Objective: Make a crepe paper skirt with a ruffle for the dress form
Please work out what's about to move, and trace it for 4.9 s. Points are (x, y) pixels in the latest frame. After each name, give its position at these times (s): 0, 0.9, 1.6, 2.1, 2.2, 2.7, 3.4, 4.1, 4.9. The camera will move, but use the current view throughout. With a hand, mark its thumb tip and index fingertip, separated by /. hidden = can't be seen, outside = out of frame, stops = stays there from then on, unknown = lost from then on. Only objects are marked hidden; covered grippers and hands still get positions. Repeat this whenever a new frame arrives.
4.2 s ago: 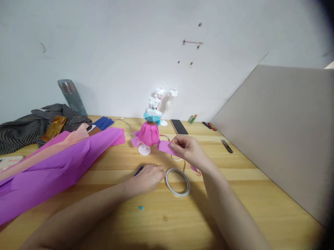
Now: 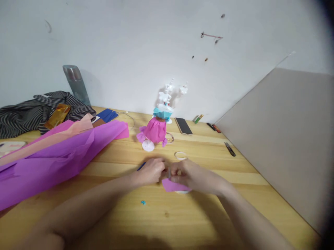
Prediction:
purple crepe paper strip: (175, 185) (172, 196) (176, 207) (175, 237) (173, 227) (157, 155) (148, 148) (147, 144) (147, 144)
white tape roll: (180, 181) (177, 176) (173, 177) stops
left hand: (167, 173)/(167, 173) (165, 170)/(164, 174) (162, 175)/(167, 175) (163, 177)/(164, 179) (161, 176)/(165, 179) (161, 163)/(159, 164) (134, 137)/(142, 141) (136, 136)/(144, 137) (138, 135)/(144, 136)
right hand: (175, 178)/(179, 183) (175, 190)/(175, 197) (178, 201)/(183, 209) (179, 225)/(187, 239) (175, 218)/(182, 230) (161, 151)/(164, 157) (151, 145)/(151, 150) stops

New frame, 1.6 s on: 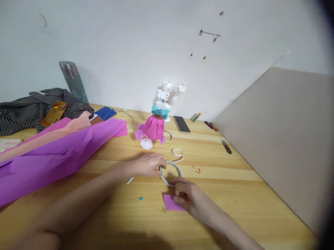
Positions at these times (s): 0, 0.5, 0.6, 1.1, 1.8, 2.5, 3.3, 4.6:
purple crepe paper strip: (173, 203) (172, 230) (170, 221) (154, 152) (146, 145) (145, 141) (145, 142) (147, 144)
left hand: (160, 172)/(165, 172) (161, 174)/(162, 176) (159, 173)/(162, 176) (159, 160)/(157, 161) (132, 135)/(140, 138) (134, 134)/(143, 135) (137, 133)/(142, 134) (143, 134)/(145, 132)
right hand: (176, 196)/(180, 204) (176, 219)/(183, 232) (172, 213)/(178, 224) (159, 148)/(161, 154) (149, 143)/(149, 148) stops

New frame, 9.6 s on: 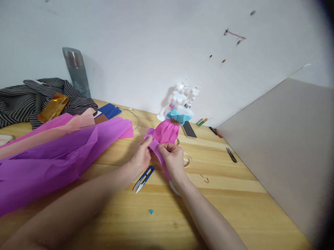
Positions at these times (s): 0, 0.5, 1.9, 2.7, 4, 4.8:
left hand: (154, 136)/(154, 136) (157, 139)/(153, 140) (158, 141)/(156, 143) (159, 139)/(157, 139) (160, 141)/(158, 139) (160, 141)/(159, 140)

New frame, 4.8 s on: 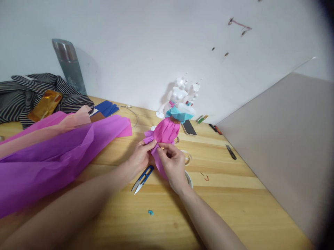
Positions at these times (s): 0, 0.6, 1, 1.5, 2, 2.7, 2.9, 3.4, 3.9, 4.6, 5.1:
purple crepe paper strip: (159, 159) (159, 158) (159, 157) (158, 157) (159, 156) (158, 156) (158, 156) (158, 156) (158, 156) (155, 151) (155, 148)

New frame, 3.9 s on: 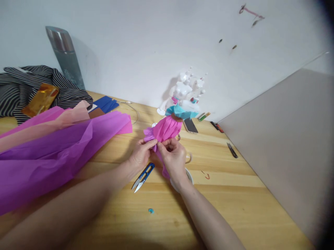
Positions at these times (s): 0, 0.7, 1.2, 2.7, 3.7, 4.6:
purple crepe paper strip: (159, 154) (156, 149) (156, 146) (159, 146) (157, 147) (164, 162)

